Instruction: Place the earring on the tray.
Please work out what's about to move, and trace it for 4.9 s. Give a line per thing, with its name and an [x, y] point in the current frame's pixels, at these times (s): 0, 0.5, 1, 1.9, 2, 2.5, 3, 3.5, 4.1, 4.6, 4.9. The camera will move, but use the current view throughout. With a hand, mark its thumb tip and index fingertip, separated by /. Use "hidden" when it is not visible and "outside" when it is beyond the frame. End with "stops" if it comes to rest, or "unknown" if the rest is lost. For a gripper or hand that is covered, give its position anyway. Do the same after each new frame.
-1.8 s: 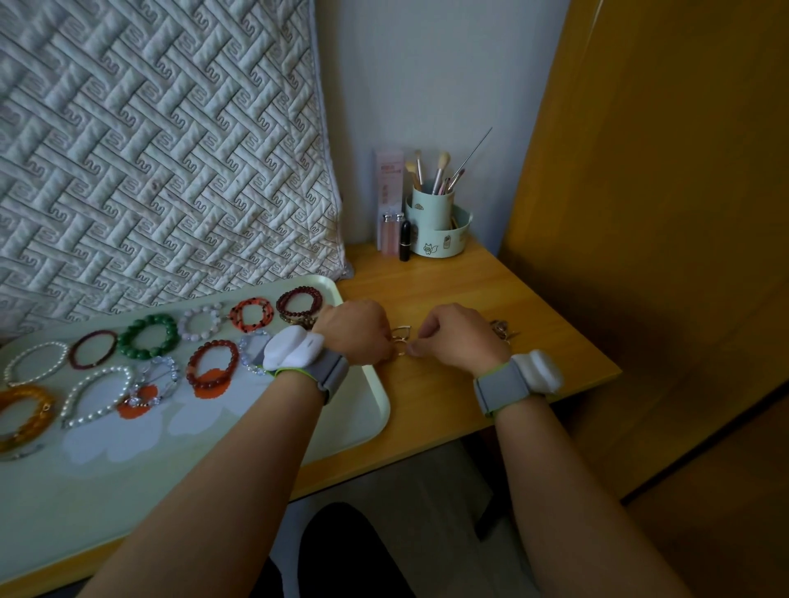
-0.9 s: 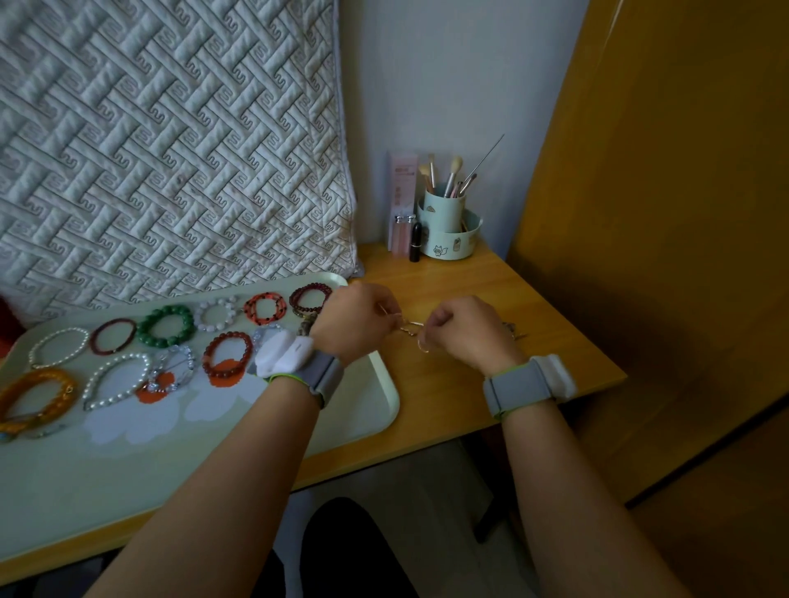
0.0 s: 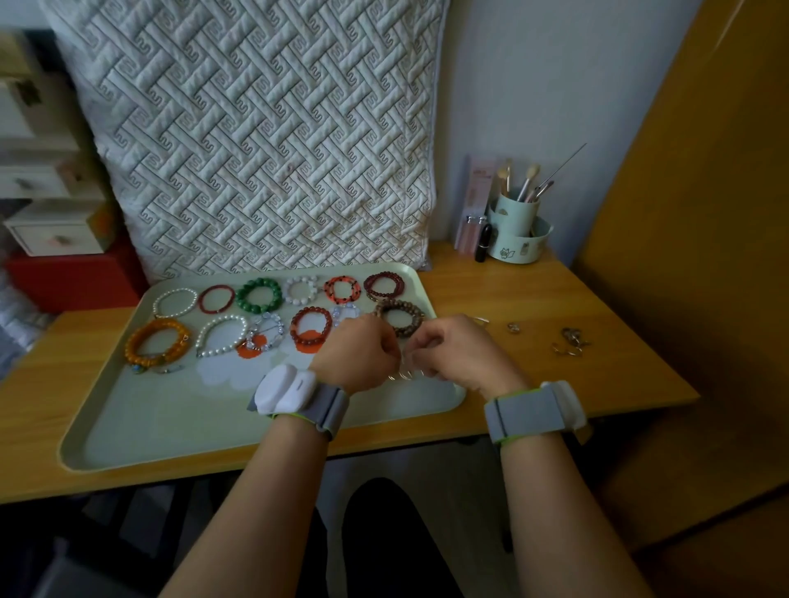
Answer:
twisted silver earring: [572, 335] [572, 335] [572, 335] [574, 335] [574, 335] [575, 335] [554, 318] [523, 315] [545, 323] [505, 312] [499, 316]
dark metal hoop earring: hidden hidden hidden hidden hidden hidden [552, 310] [518, 307] [505, 305] [503, 299] [497, 295]
left hand: [391, 357]/[396, 358] [396, 353]/[404, 357] [422, 328]/[423, 330] [476, 312]/[474, 298] [481, 313]/[471, 302] [479, 315]/[474, 314] [517, 313]/[518, 300] [510, 312]/[516, 309] [493, 301]/[505, 304] [496, 294]/[499, 302] [491, 294]/[498, 302]
right hand: [412, 360]/[408, 358] [410, 365]/[407, 358] [429, 338]/[429, 332] [557, 320]/[553, 317] [569, 324]/[564, 321] [570, 333]/[580, 327] [546, 307]/[551, 305] [522, 315]/[520, 309] [545, 318]/[537, 309] [513, 320]/[504, 307] [502, 317]/[498, 314]

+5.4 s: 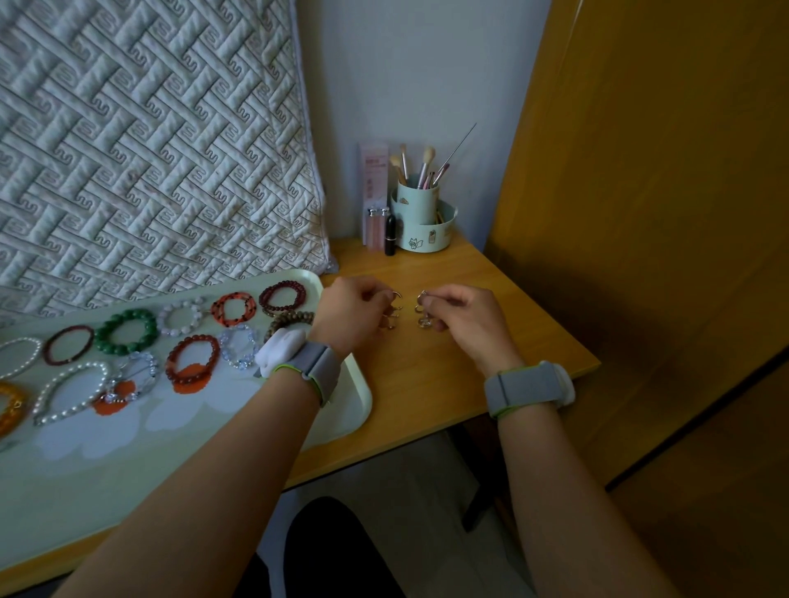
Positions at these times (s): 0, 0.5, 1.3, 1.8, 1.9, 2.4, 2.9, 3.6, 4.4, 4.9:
twisted silver earring: [388, 322] [389, 321] [390, 320] [390, 300] [387, 299] [325, 317] [230, 374] [220, 420] [232, 417] [232, 414]
twisted silver earring: [422, 306] [428, 302] [427, 302] [420, 300] [412, 300] [346, 311] [251, 347] [231, 412] [245, 415] [241, 411]
dark metal hoop earring: [394, 297] [406, 335] [400, 339] stops
left hand: [385, 292]/[393, 298] [398, 321]/[406, 318] [377, 309]/[372, 308] [376, 287]/[375, 288] [374, 284]/[379, 286] [315, 312]/[330, 311] [229, 362]/[240, 362] [223, 406]/[235, 400] [230, 393]/[245, 386] [243, 359]/[256, 354]
right hand: [424, 297]/[421, 295] [430, 293]/[426, 295] [430, 296]/[427, 294] [422, 294]/[418, 294] [414, 293]/[411, 294] [352, 304]/[349, 308] [265, 330]/[262, 340] [234, 396]/[232, 396] [247, 400]/[243, 399] [256, 362]/[254, 356]

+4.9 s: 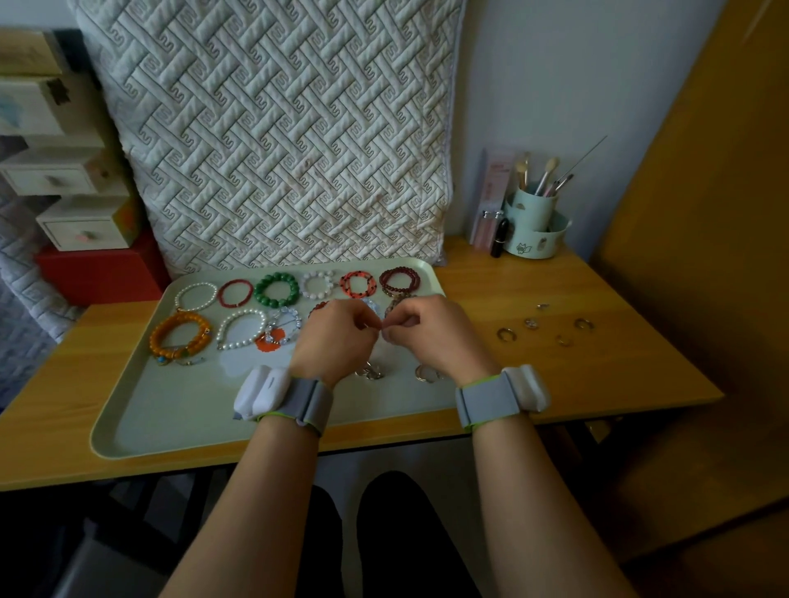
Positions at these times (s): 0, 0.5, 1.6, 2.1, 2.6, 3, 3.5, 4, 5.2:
dark metal hoop earring: [507, 334] hidden [511, 337] [510, 320] [441, 301] [380, 314] [322, 362] [311, 382] hidden
dark metal hoop earring: [583, 324] [583, 324] hidden hidden [484, 284] [412, 300] [338, 351] [321, 380] hidden
left hand: [373, 327]/[382, 324] [441, 299]/[452, 300] [515, 336]/[501, 327] [505, 317]/[504, 315] [440, 296]/[439, 290] [371, 308]/[372, 308] [317, 361]/[318, 355] [310, 371]/[319, 369] [413, 284]/[416, 292]
right hand: [384, 331]/[382, 325] [456, 302]/[454, 300] [572, 318]/[586, 321] [583, 315]/[577, 321] [483, 279]/[485, 279] [415, 294]/[419, 293] [342, 341]/[345, 340] [324, 370]/[320, 371] [441, 290]/[445, 293]

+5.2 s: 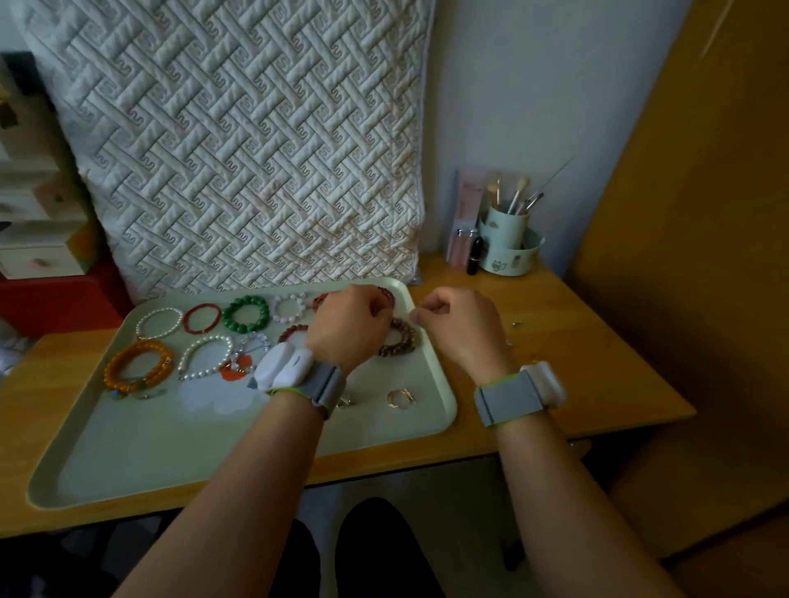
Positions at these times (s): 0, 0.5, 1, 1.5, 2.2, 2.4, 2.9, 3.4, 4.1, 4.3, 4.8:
small gold hoop earring: hidden hidden hidden hidden [468, 317] [449, 319] [354, 310] [282, 348] [238, 398] [225, 411] [219, 418]
small gold hoop earring: hidden hidden [533, 361] [529, 362] [518, 355] [485, 334] [375, 322] [316, 345] [245, 398] [232, 407] [222, 415]
left hand: [384, 306]/[388, 314] [463, 311]/[465, 312] [509, 342]/[496, 334] [510, 338]/[501, 327] [465, 321]/[463, 312] [441, 318]/[448, 315] [350, 304]/[346, 302] [275, 349]/[281, 347] [222, 402]/[236, 397] [210, 398]/[231, 390] [204, 396]/[223, 387]
right hand: [414, 311]/[418, 314] [507, 313]/[509, 314] [530, 350]/[542, 353] [528, 354]/[546, 361] [521, 347]/[523, 344] [485, 328]/[490, 323] [379, 316]/[382, 311] [317, 341]/[320, 335] [242, 390]/[248, 383] [231, 397]/[236, 397] [220, 404]/[227, 403]

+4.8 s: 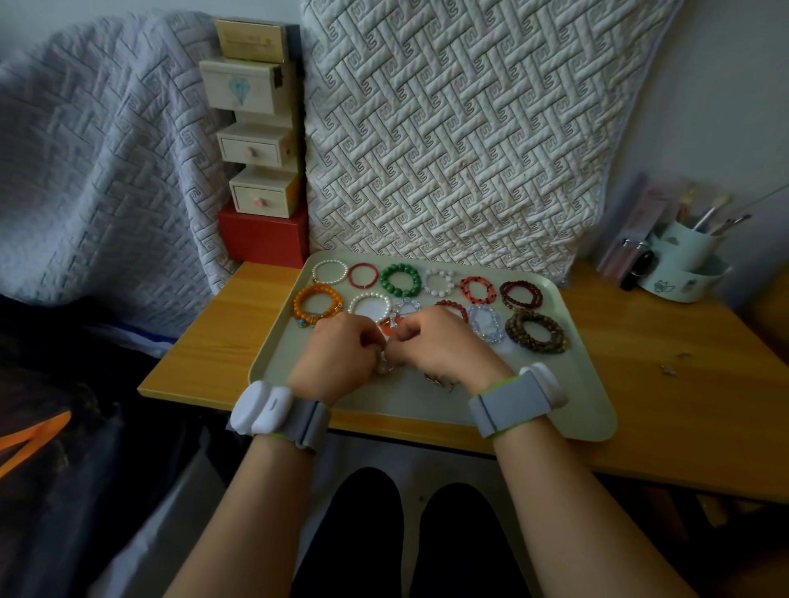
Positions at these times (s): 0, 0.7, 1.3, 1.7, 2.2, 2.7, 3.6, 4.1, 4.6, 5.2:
small silver stud earring: [684, 355] [684, 355] [684, 355] [684, 355] [684, 355] [690, 350] hidden hidden [462, 295] [367, 320]
left hand: [371, 343]/[385, 340] [384, 326]/[397, 326] [501, 306]/[513, 310] [599, 324]/[612, 330] [661, 352]/[665, 347] [667, 358]/[671, 360] [625, 326]/[639, 325] [519, 295]/[530, 292] [423, 307]/[428, 305] [330, 340]/[337, 341]
right hand: [386, 354]/[390, 355] [396, 342]/[401, 342] [516, 299]/[519, 307] [633, 303]/[640, 317] [699, 326]/[700, 334] [692, 351]/[680, 331] [666, 326]/[651, 318] [569, 292]/[558, 281] [470, 299]/[463, 293] [374, 322]/[367, 317]

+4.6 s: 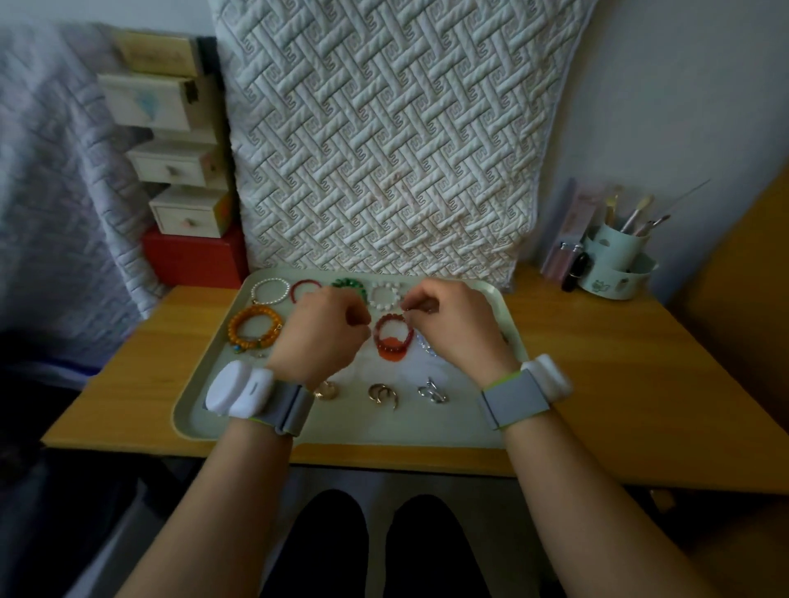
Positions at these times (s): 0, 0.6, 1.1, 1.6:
small silver stud earring: [402, 309] [305, 342] [279, 360] [258, 379]
left hand: [363, 325]/[368, 322] [265, 366]/[273, 367] [255, 374]/[266, 370] [223, 363]/[252, 358]
right hand: [410, 313]/[403, 307] [312, 344]/[305, 339] [281, 359]/[279, 357] [264, 373]/[259, 370]

